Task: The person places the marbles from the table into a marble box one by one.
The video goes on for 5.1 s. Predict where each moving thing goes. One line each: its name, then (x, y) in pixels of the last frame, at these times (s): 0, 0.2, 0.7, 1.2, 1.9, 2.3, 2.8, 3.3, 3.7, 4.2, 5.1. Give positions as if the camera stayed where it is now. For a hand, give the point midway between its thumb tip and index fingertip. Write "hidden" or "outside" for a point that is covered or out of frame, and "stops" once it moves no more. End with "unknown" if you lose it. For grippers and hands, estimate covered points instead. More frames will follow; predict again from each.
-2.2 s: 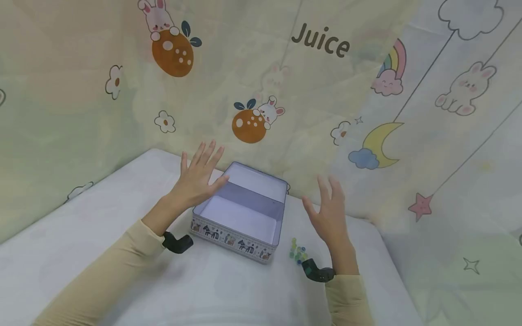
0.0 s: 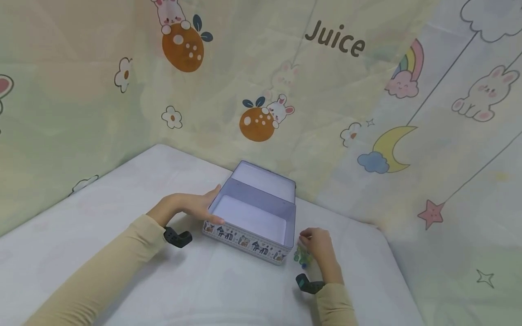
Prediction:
yellow-green glass marble: (301, 237) (302, 234) (303, 224) (280, 214) (253, 220) (252, 222) (250, 224) stops
right hand: (302, 238) (303, 236) (303, 225) (280, 217) (255, 223) (255, 225) (255, 222) (304, 226) (314, 247) (311, 251) (309, 249)

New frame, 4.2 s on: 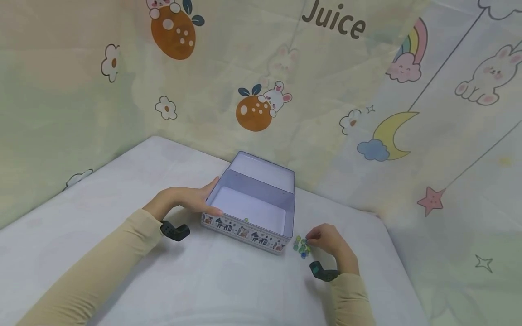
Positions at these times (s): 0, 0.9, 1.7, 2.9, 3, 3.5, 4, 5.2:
teal glass marble: (307, 241) (306, 237) (301, 213) (245, 213) (245, 213) (244, 215) (246, 218) (246, 218)
right hand: (310, 242) (308, 239) (302, 217) (248, 216) (248, 217) (247, 217) (273, 207) (311, 249)

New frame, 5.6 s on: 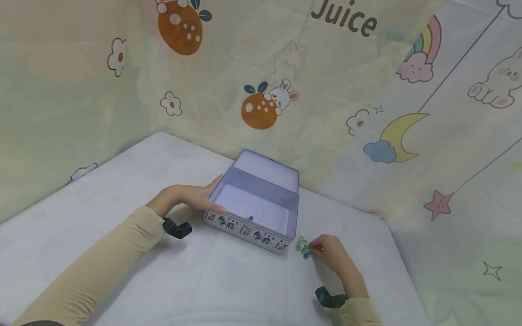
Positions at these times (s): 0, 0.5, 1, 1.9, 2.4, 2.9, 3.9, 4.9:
yellow-green glass marble: (311, 248) (314, 242) (286, 211) (250, 212) (249, 215) stops
right hand: (313, 251) (316, 245) (287, 215) (251, 215) (250, 218) (259, 210) (313, 252) (312, 257)

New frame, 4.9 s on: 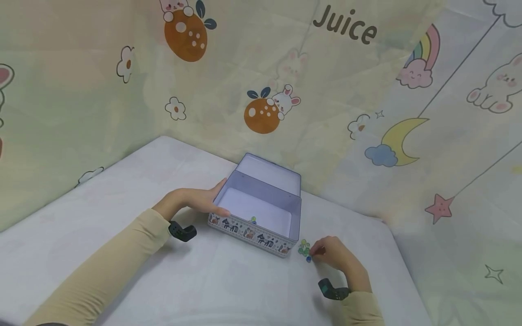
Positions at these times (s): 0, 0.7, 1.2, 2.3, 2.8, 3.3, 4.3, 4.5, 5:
pale blue glass marble: (312, 254) (312, 230) (274, 208) (257, 216) stops
dark blue glass marble: (308, 259) (308, 259) (308, 259) (308, 259) (308, 259) (308, 259) (314, 248) (314, 247) (314, 227)
right hand: (315, 259) (314, 234) (277, 212) (261, 223) (297, 215) unknown

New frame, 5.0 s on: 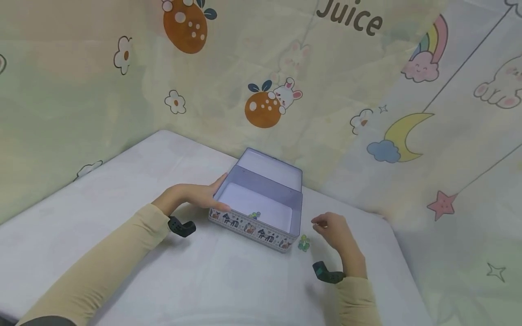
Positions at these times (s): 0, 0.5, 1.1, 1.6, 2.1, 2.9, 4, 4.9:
dark blue glass marble: (314, 224) (273, 207) (260, 216) stops
green glass marble: (308, 239) (308, 239) (308, 239) (308, 239) (308, 239) (308, 239) (313, 234) (270, 202)
right hand: (315, 226) (275, 212) (262, 222) (272, 212) (315, 229) (311, 242) (316, 236) (272, 206)

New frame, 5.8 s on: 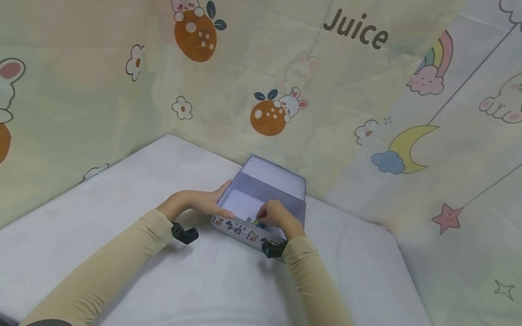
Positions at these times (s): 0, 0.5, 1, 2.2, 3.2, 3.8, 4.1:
yellow glass marble: (307, 246) (307, 246) (307, 246) (315, 245) (301, 219) (264, 222) (261, 225)
right hand: (259, 222) (276, 214) (324, 236) (316, 248) (302, 225) (266, 227) (262, 230)

